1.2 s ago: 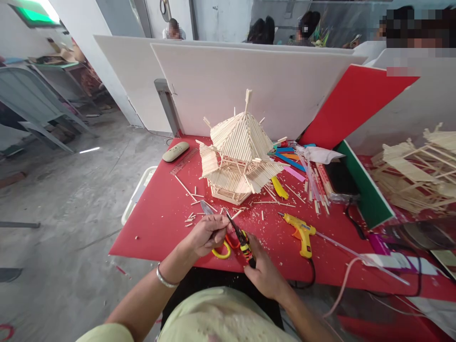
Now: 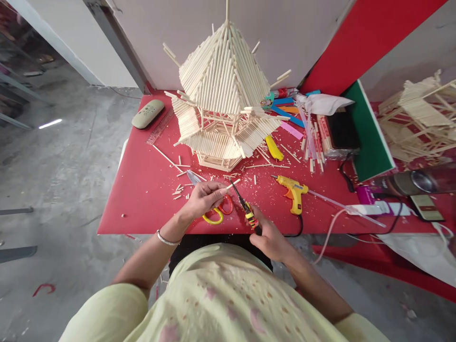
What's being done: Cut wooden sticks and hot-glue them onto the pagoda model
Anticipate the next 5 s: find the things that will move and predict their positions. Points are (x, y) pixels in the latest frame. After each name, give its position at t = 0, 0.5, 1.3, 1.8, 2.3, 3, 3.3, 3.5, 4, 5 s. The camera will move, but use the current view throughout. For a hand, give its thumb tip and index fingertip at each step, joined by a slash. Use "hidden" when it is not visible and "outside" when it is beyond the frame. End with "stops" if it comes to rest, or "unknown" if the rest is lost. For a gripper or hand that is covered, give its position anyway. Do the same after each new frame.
black and yellow cutting pliers: (247, 211) (244, 208) (247, 209) (250, 215) (248, 217) (245, 220) (255, 204) (252, 196) stops
scissors with yellow and red handles: (212, 205) (212, 205) (212, 205) (212, 205) (212, 205) (212, 205) (212, 205) (212, 205) (204, 197) (214, 204)
short thin wooden stick: (232, 185) (232, 187) (227, 186) (229, 192) (224, 198) (225, 188) (220, 186) (214, 184) (186, 188) (190, 192)
left hand: (227, 190)/(227, 197) (227, 192)/(226, 200) (223, 189)/(225, 196) (225, 199)/(228, 203) (225, 201)/(227, 204) (234, 193)/(236, 181) (223, 190)/(220, 188) (216, 187)/(216, 187) (189, 190)/(188, 189) (194, 193)/(198, 195)
right hand: (253, 234)/(241, 208) (249, 225)/(244, 197) (252, 227)/(242, 204) (256, 245)/(247, 228) (254, 249)/(240, 228) (267, 257)/(238, 243) (260, 223)/(264, 200) (253, 207)/(264, 187) (213, 207)/(211, 184) (211, 214)/(214, 192)

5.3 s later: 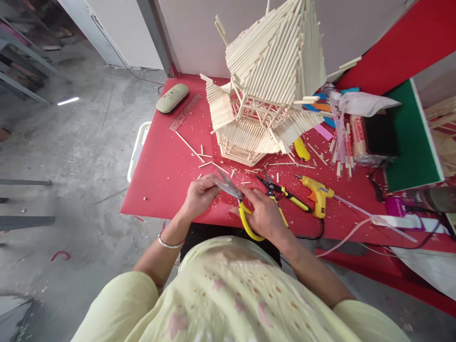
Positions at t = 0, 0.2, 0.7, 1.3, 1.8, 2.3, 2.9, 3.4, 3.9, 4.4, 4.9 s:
left hand: (225, 187)/(226, 189) (226, 186)/(226, 190) (228, 184)/(225, 185) (230, 187)/(226, 186) (229, 186)/(227, 187) (228, 187)/(228, 189) (218, 177)/(215, 175) (222, 180)/(215, 183) (222, 183)/(217, 184) (216, 181)/(214, 184) (218, 183)/(217, 185)

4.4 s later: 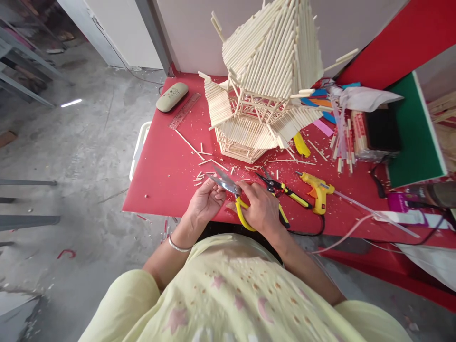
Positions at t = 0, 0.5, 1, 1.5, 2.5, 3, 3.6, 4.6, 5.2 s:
yellow hot glue gun: (319, 188) (319, 188) (319, 188) (319, 188) (319, 188) (319, 188) (319, 188) (332, 183) (295, 137)
short thin wooden stick: (217, 183) (218, 183) (216, 185) (217, 184) (219, 181) (217, 185) (217, 181) (216, 165) (201, 133)
left hand: (216, 178)/(214, 180) (218, 180)/(216, 181) (217, 180)/(214, 181) (218, 179)/(214, 181) (217, 177)/(216, 180) (219, 180)/(214, 180) (217, 178)/(214, 180) (217, 169)/(215, 168) (197, 139)/(195, 136)
right hand: (233, 200)/(238, 183) (234, 200)/(237, 187) (233, 200)/(237, 184) (234, 200)/(238, 187) (236, 198)/(242, 182) (230, 201)/(235, 186) (238, 196)/(244, 184) (323, 194)/(324, 193) (272, 155)/(304, 143)

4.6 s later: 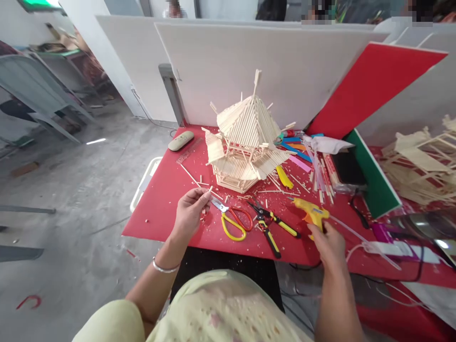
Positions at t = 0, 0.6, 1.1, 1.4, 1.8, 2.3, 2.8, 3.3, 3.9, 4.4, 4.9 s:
yellow hot glue gun: (313, 213) (261, 171) (234, 158) (233, 158) (233, 158) (233, 158) (236, 157) (239, 155) (241, 155) (239, 155) (238, 151)
short thin wooden stick: (209, 191) (200, 167) (202, 161) (203, 162) (202, 162) (203, 162) (207, 161) stops
left hand: (210, 193)/(209, 194) (197, 171)/(195, 169) (199, 165)/(200, 164) (199, 166)/(201, 164) (199, 166)/(201, 165) (200, 165)/(202, 165) (203, 165)/(205, 166) stops
right hand: (307, 223)/(310, 223) (249, 184)/(269, 176) (239, 170)/(247, 163) (238, 172)/(244, 162) (238, 171)/(245, 162) (240, 172)/(244, 162) (242, 170)/(247, 162) (245, 169)/(250, 162) (245, 169)/(251, 161) (245, 170)/(248, 160) (245, 166)/(248, 157)

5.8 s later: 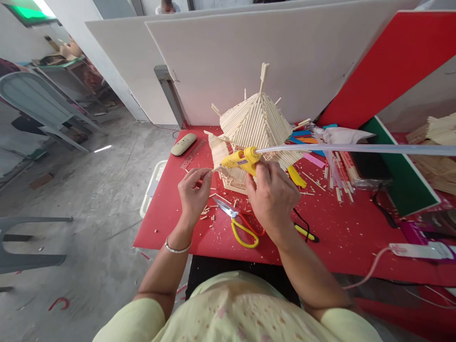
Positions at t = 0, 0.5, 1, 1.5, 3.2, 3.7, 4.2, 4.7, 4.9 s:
yellow hot glue gun: (245, 160) (246, 160) (246, 160) (260, 165) (335, 219) (334, 225) stops
short thin wooden stick: (215, 169) (215, 169) (216, 168) (206, 189) (262, 262) (262, 260) (276, 255) (291, 251) (297, 249)
left hand: (211, 173)/(213, 173) (209, 173)/(213, 173) (210, 174)/(214, 172) (201, 190)/(199, 195) (274, 266)/(268, 265) (266, 259)/(267, 261) (269, 257)/(264, 264) (299, 252)/(303, 253) (302, 254)/(291, 247)
right hand: (254, 174)/(255, 162) (256, 174)/(257, 161) (255, 174)/(257, 161) (261, 179)/(270, 171) (339, 235)/(333, 228) (268, 269)/(264, 255) (279, 242)/(280, 246) (297, 231)/(280, 216) (318, 220)/(307, 208)

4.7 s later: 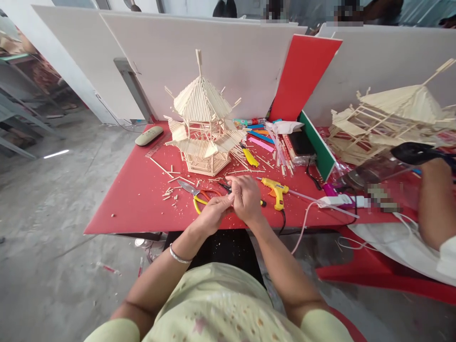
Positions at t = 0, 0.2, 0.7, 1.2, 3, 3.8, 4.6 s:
short thin wooden stick: (232, 199) (236, 197) (232, 182) (234, 180) hidden hidden hidden
left hand: (236, 196)/(243, 202) (238, 197)/(234, 198) (237, 183)/(234, 194) (240, 183)/(237, 192) (210, 172)/(241, 174) (216, 167)/(240, 176) (194, 189)/(196, 191)
right hand: (236, 182)/(227, 177) (251, 172)/(247, 169) (231, 184)/(231, 177) (237, 182)/(234, 177) (211, 180)/(222, 161) (215, 188)/(226, 167) (206, 210)/(205, 202)

